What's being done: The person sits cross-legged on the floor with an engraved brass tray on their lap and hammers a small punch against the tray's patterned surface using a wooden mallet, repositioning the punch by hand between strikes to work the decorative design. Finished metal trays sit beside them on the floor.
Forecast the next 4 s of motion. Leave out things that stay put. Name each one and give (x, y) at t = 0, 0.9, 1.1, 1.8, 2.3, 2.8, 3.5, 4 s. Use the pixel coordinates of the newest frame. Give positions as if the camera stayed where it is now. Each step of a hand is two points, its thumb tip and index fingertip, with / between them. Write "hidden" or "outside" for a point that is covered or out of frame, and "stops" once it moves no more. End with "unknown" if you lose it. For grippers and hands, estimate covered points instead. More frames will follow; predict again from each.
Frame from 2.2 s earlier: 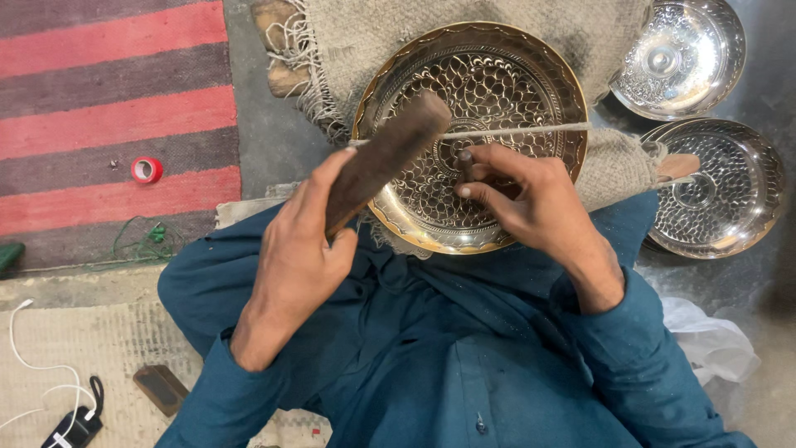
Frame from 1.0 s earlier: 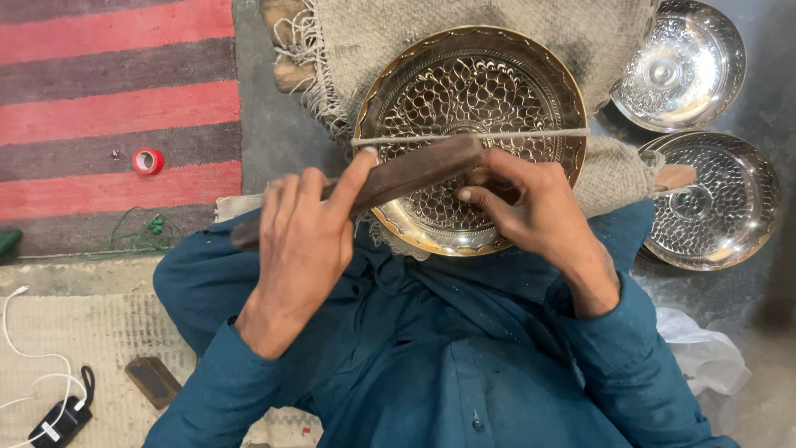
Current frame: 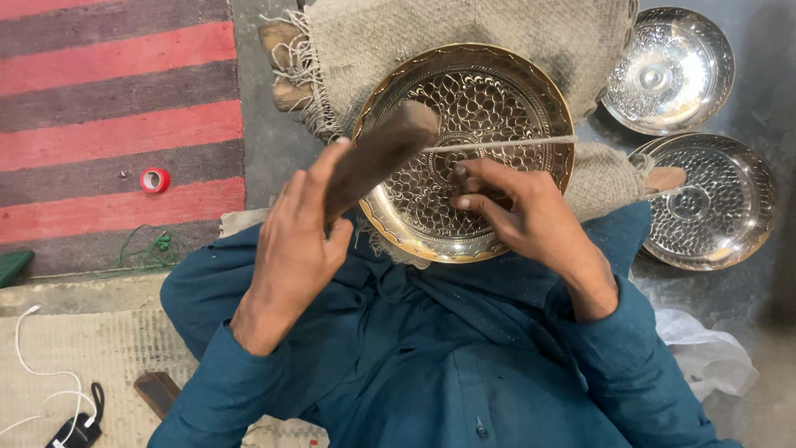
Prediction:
wooden stick mallet: (358, 169) (333, 155) (348, 189) (370, 183) (375, 179) (373, 184) (372, 185) (365, 191)
small metal punch: (460, 182) (467, 178) (477, 169) (469, 179) (467, 179) (466, 180) (470, 188) (470, 187)
left hand: (340, 219)/(337, 143) (338, 213)/(315, 132) (321, 228)/(335, 157) (336, 233)/(349, 155) (349, 230)/(359, 147) (349, 223)/(361, 148) (344, 216)/(363, 148) (337, 217)/(363, 152)

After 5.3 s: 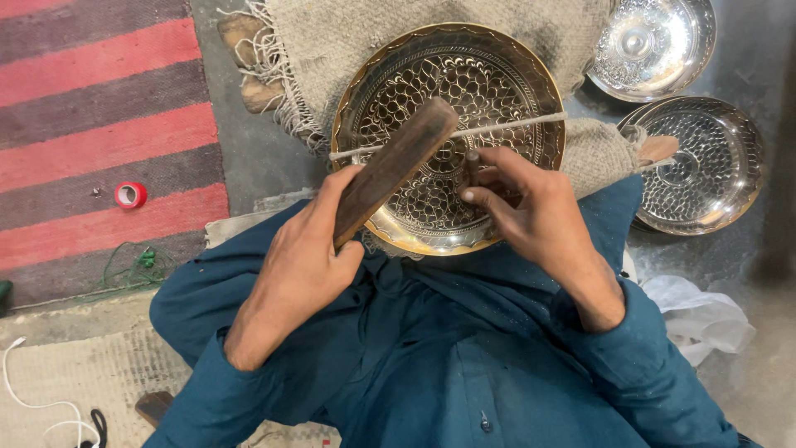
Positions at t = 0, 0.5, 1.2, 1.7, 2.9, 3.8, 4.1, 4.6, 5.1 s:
wooden stick mallet: (371, 187) (366, 133) (367, 160) (354, 175) (359, 187) (368, 196) (365, 149) (362, 324) (389, 356)
small metal punch: (471, 169) (470, 172) (468, 172) (470, 173) (474, 175) (471, 178) (468, 173) (635, 119) (581, 94)
left hand: (351, 242)/(353, 162) (350, 205)/(343, 102) (342, 212)/(354, 121) (327, 208)/(359, 129) (330, 221)/(365, 136) (337, 235)/(367, 153) (339, 221)/(360, 130) (341, 362)/(356, 295) (408, 263)/(393, 265)
right hand: (469, 198)/(476, 156) (466, 196)/(475, 155) (463, 197)/(468, 154) (466, 198)/(471, 158) (471, 195)/(469, 156) (468, 200)/(461, 168) (470, 200)/(472, 160) (616, 127)/(626, 95) (588, 119)/(581, 83)

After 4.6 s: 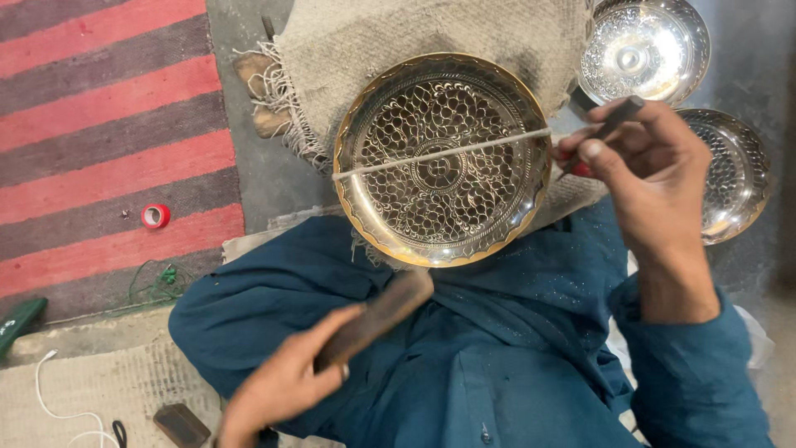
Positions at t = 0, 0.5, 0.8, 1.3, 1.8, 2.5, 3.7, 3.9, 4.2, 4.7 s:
wooden stick mallet: (361, 331) (386, 362) (386, 362) (386, 362) (386, 362) (372, 372) (354, 206) (354, 217) (356, 202) (350, 214)
small metal punch: (602, 133) (557, 112) (568, 99) (607, 104) (469, 173) (448, 189) (447, 186) (449, 187) (447, 185) (453, 188)
left hand: (341, 368)/(356, 304) (403, 273)/(390, 275) (362, 214)/(353, 209) (456, 289)/(461, 279) outside/(462, 417) (365, 395)/(368, 368) (338, 253)/(345, 183) (337, 250)/(341, 178) (341, 246)/(335, 173) (335, 240)/(339, 172)
right hand: (586, 141)/(592, 112) (565, 134)/(556, 103) (571, 122)/(569, 92) (582, 114)/(588, 88) (471, 197)/(460, 168) (454, 209)/(443, 175) stops

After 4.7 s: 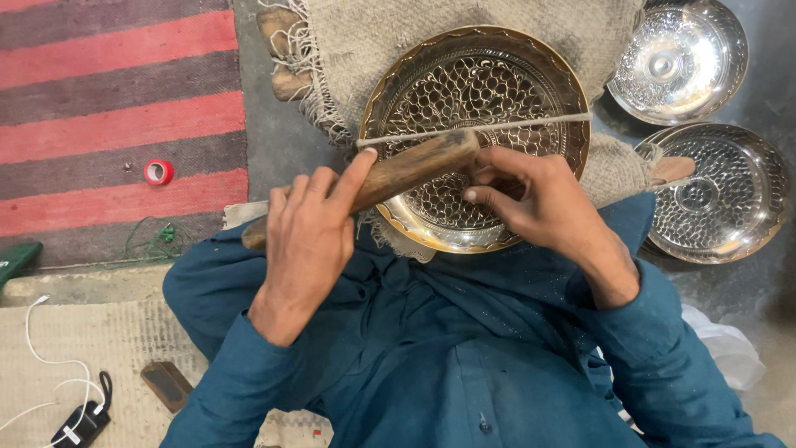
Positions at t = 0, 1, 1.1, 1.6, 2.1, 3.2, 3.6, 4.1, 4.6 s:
wooden stick mallet: (367, 188) (373, 172) (373, 183) (367, 165) (373, 181) (370, 184) (396, 173) (395, 125) (380, 167)
small metal punch: (474, 174) (472, 171) (475, 177) (473, 171) (471, 167) (498, 168) (489, 169) stops
left hand: (346, 214)/(360, 143) (351, 209)/(358, 137) (349, 212)/(361, 141) (347, 215)/(367, 146) (365, 229)/(358, 155) (361, 235)/(358, 159) (365, 225)/(378, 145) (363, 195)/(370, 98) (352, 200)/(383, 117)
right hand: (471, 198)/(469, 159) (477, 195)/(469, 160) (476, 196)/(468, 164) (480, 195)/(471, 162) (478, 188)/(467, 158) (492, 195)/(492, 159) (484, 195)/(488, 158) stops

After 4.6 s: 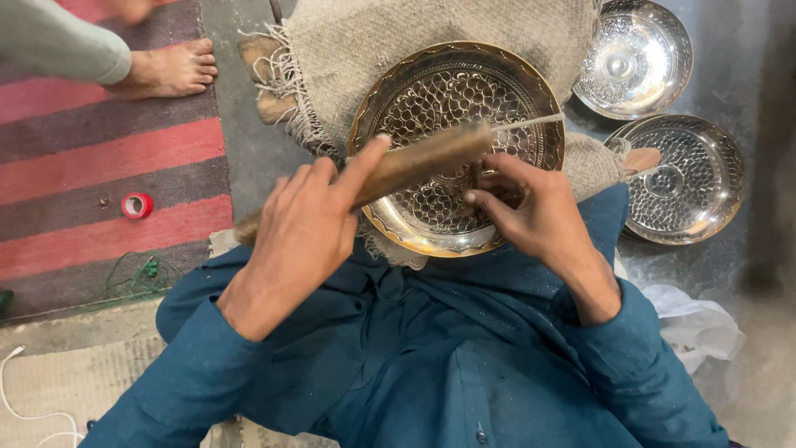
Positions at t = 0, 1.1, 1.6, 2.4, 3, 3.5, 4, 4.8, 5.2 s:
wooden stick mallet: (373, 180) (382, 183) (395, 160) (393, 161) (398, 161) (373, 170) (371, 368) (409, 346) (409, 346)
small metal punch: (475, 175) (479, 180) (480, 176) (481, 168) (480, 175) (532, 153) (553, 137) (583, 115) (560, 136)
left hand: (351, 214)/(376, 133) (353, 208)/(384, 135) (352, 208)/(388, 137) (362, 216)/(373, 129) (357, 216)/(374, 130) (336, 236)/(345, 151) (368, 406)/(367, 354) (407, 237)/(393, 238) (353, 173)/(351, 161)
right hand: (473, 199)/(476, 163) (475, 199)/(475, 166) (479, 199)/(475, 167) (480, 194)/(477, 159) (480, 198)/(478, 163) (520, 170)/(520, 151) (500, 174)/(507, 148) (579, 120)/(571, 95) (585, 124)/(579, 100)

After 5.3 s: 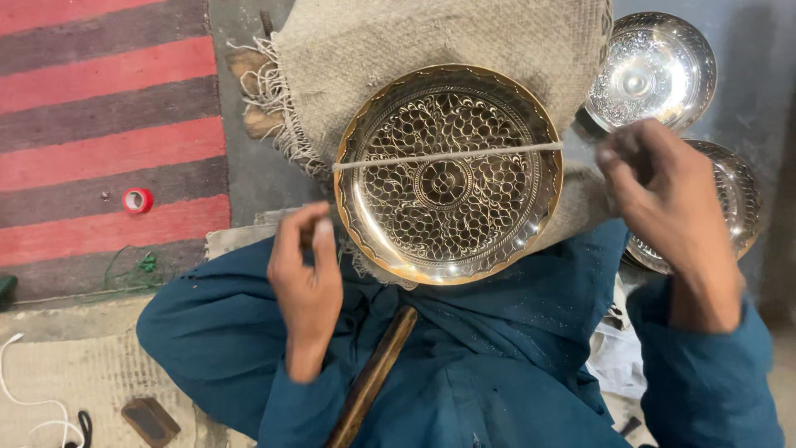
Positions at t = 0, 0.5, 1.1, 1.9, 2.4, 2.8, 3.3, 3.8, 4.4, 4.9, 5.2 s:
wooden stick mallet: (372, 377) (370, 376) (292, 321) (335, 215) (337, 217) (357, 207) (339, 214) (354, 216) (352, 214) (372, 195) (365, 188)
small metal punch: (546, 180) (508, 210) (450, 215) (457, 207) (454, 212) (457, 205) (456, 213) (458, 217) (462, 213) (461, 207) (460, 206)
left hand: (328, 229)/(327, 216) (359, 419)/(347, 381) (310, 356)/(303, 312) (311, 238)/(343, 159) (321, 234)/(354, 154) (323, 228)/(351, 154) (316, 224)/(349, 153) (321, 219)/(356, 158) (315, 223)/(353, 154) (333, 240)/(342, 149) (323, 234)/(350, 153)
right hand: (603, 160)/(605, 146) (506, 223)/(503, 204) (446, 230)/(445, 197) (452, 225)/(459, 190) (449, 228)/(456, 189) (448, 229)/(455, 193) (451, 230)/(455, 193) stops

